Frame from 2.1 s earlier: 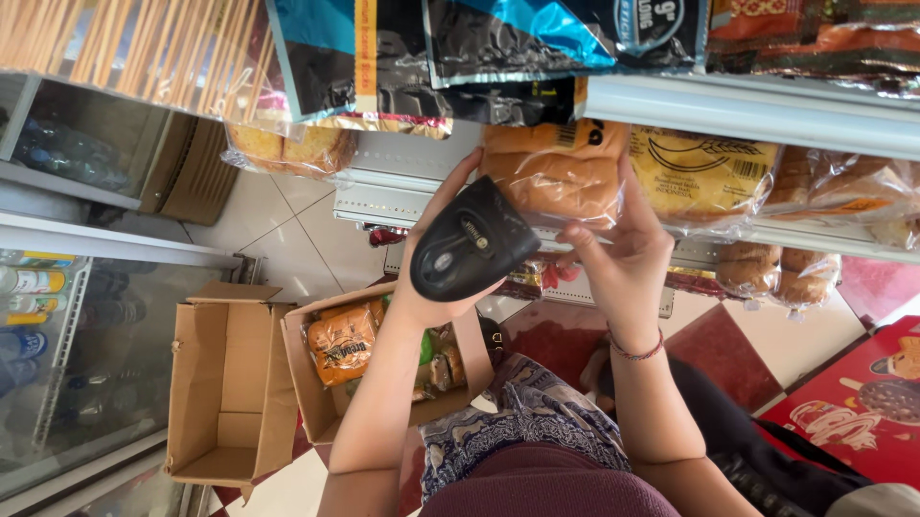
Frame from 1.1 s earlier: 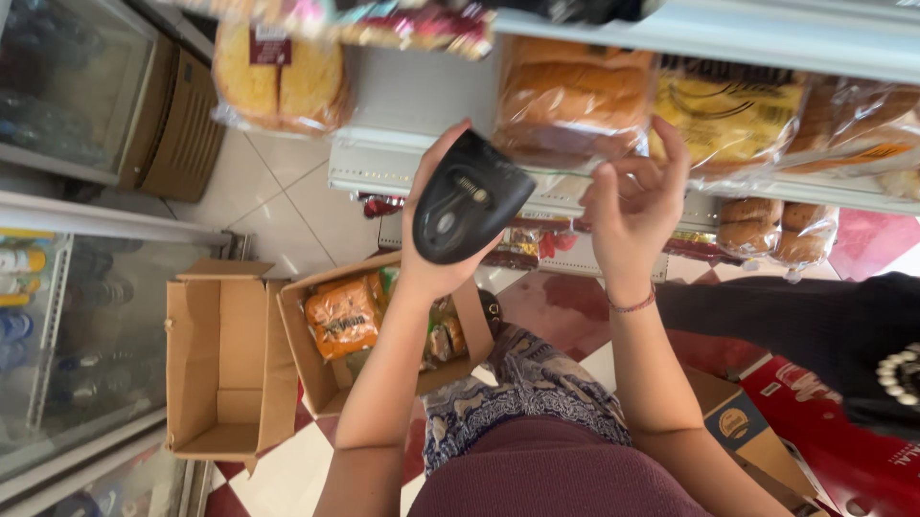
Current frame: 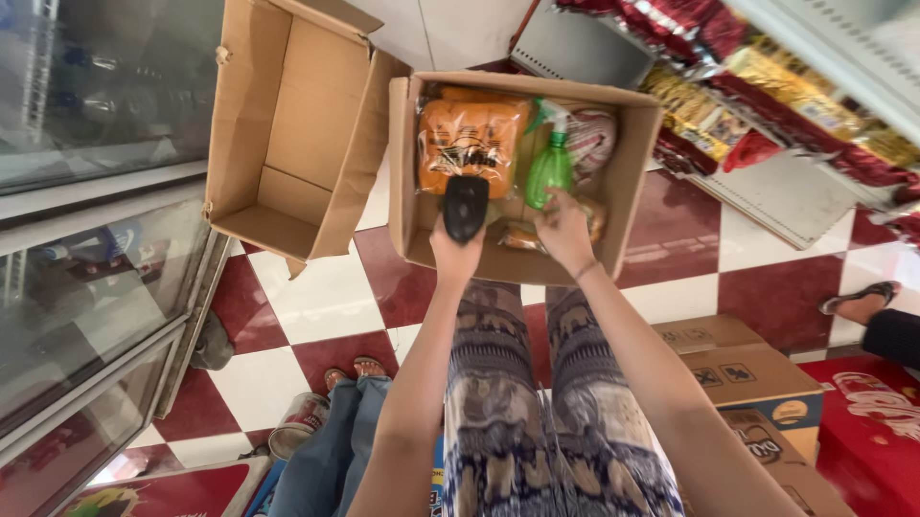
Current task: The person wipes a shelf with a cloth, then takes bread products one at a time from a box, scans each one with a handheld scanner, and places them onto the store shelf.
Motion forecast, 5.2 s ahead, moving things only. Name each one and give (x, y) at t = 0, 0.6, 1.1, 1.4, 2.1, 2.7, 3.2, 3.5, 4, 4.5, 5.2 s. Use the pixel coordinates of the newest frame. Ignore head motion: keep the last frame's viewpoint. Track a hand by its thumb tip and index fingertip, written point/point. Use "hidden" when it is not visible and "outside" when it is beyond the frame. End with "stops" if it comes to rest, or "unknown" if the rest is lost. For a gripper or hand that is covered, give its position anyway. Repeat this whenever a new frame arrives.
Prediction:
black handheld barcode scanner: (464, 207) (444, 179) (455, 180) (449, 182) (544, 288) outside (789, 405) (848, 472) outside outside (739, 298)
large orange BreadMart bun pack: (469, 146) (482, 145) (499, 148) (532, 167) (634, 386) (782, 493) (915, 384) outside outside outside outside
left hand: (483, 223)/(468, 210) (464, 194)/(452, 187) (473, 198)/(460, 183) (472, 202)/(458, 184) (547, 343)/(551, 259) outside (870, 474)/(784, 383) outside/(821, 496) outside outside/(896, 471) (786, 355)/(808, 281)
right hand: (541, 218)/(546, 191) (500, 178)/(532, 158) (506, 179)/(529, 147) (552, 204)/(571, 174) (755, 264)/(634, 268) outside/(781, 288) outside/(862, 293) outside outside outside outside

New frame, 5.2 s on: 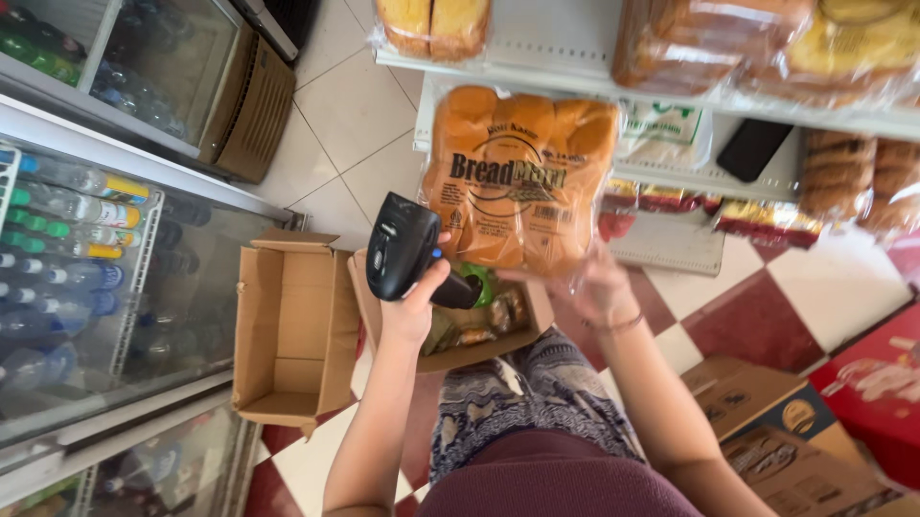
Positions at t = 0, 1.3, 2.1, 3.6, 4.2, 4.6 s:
black handheld barcode scanner: (402, 247) (329, 63) (282, 38) (321, 20) (338, 18) (329, 22)
large orange BreadMart bun pack: (517, 178) (547, 191) (566, 183) (574, 26) (575, 22) (573, 18)
pack of yellow bread slices with maroon label: (431, 24) outside outside outside stops
left hand: (446, 266)/(429, 231) (385, 72)/(355, 56) (341, 82)/(327, 34) (371, 55)/(357, 16) (383, 54)/(375, 41) (371, 51)/(361, 19)
right hand: (586, 273)/(554, 205) (606, 258)/(586, 212) (635, 236)/(611, 183) (568, 98)/(569, 102) (567, 88)/(550, 95) (547, 92)/(543, 100)

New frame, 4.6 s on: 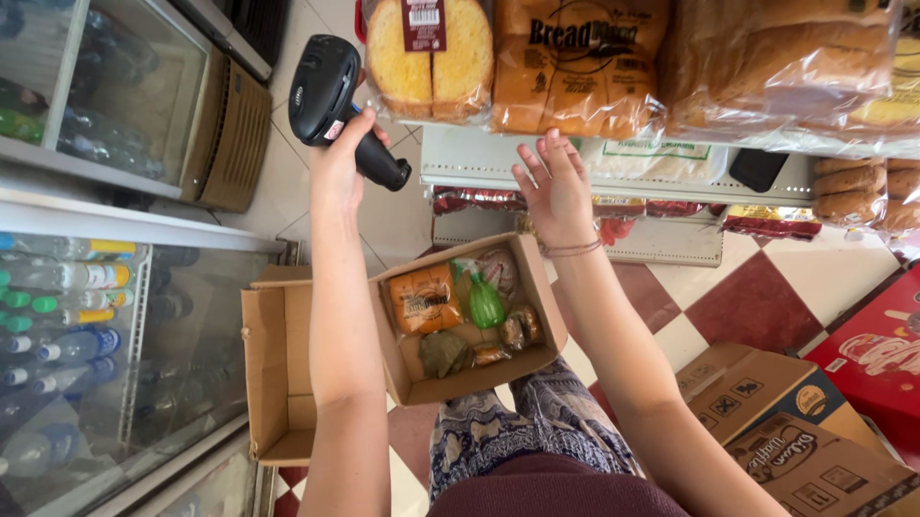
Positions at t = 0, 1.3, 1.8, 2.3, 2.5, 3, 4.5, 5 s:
black handheld barcode scanner: (325, 90) (401, 311) (410, 288) (404, 308) (382, 333) (420, 348) (577, 392) (582, 378)
orange BreadMart bun pack: (425, 299) (425, 299) (438, 281) (440, 298) (462, 303) (484, 280) (567, 250) (568, 240)
left hand: (372, 114)/(357, 82) (419, 317)/(410, 316) (424, 300)/(419, 297) (423, 325)/(412, 313) (405, 341)/(371, 315) (454, 377)/(446, 341) (591, 421)/(577, 405) (592, 405)/(580, 391)
right hand: (557, 136)/(552, 142) (462, 310)/(467, 293) (450, 298)/(467, 285) (457, 318)/(463, 297) (476, 328)/(479, 305) (524, 335)/(518, 292) (647, 289)/(596, 251) (646, 278)/(596, 244)

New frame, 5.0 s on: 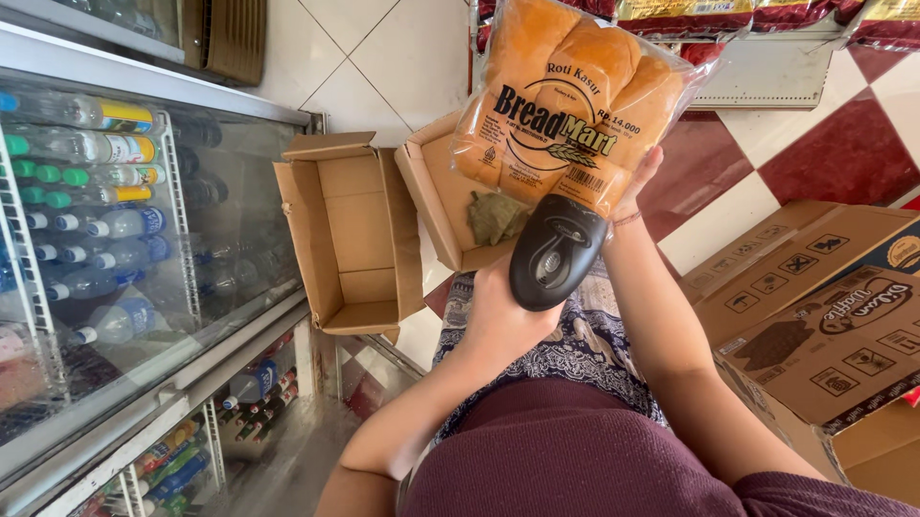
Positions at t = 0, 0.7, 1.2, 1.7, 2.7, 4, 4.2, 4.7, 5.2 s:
black handheld barcode scanner: (555, 253) (428, 205) (389, 117) (376, 46) outside (505, 211) (526, 223) (530, 220) (495, 219)
orange BreadMart bun pack: (571, 108) (531, 143) outside outside outside hidden hidden hidden hidden
small wrapped pastry: (507, 250) (507, 250) (507, 250) (507, 250) (507, 250) (507, 250) (507, 250) (553, 234) (530, 223)
left hand: (564, 281)/(551, 266) (466, 243)/(461, 200) (448, 157)/(396, 68) (442, 79)/(426, 32) (502, 41)/outside (514, 230)/(506, 222) (528, 238)/(524, 234) (534, 234)/(533, 237) (504, 235)/(503, 234)
right hand: (662, 148)/(607, 112) (627, 150)/(602, 125) (608, 116)/(642, 11) outside outside (566, 226)/(571, 226) (562, 244)/(564, 237) (554, 240)/(554, 223) (538, 220)/(538, 216)

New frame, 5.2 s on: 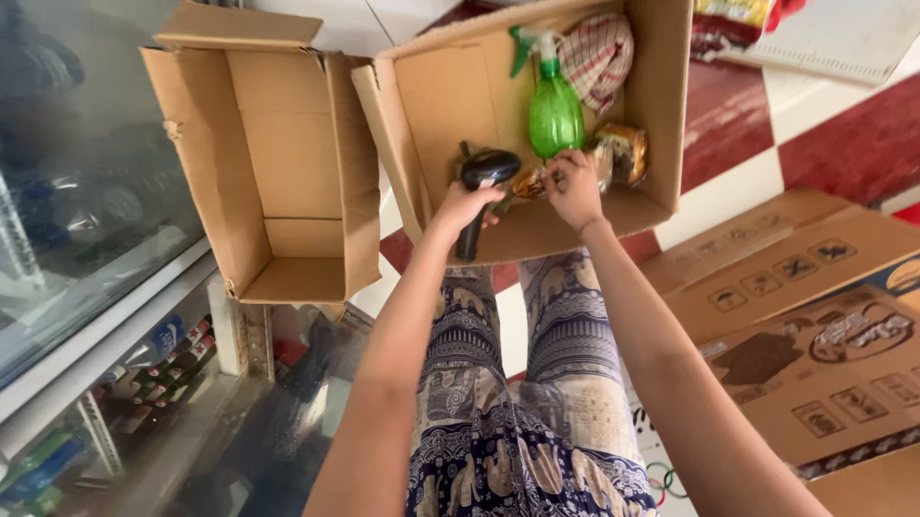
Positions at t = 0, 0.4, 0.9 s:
black handheld barcode scanner: (489, 171) (429, 233) (589, 385)
small wrapped pastry: (535, 180) (563, 142) outside
left hand: (500, 197)/(497, 191) (458, 263)/(451, 252) (610, 433)/(584, 381)
right hand: (548, 177)/(549, 173) (606, 136)/(584, 120) (820, 5)/outside

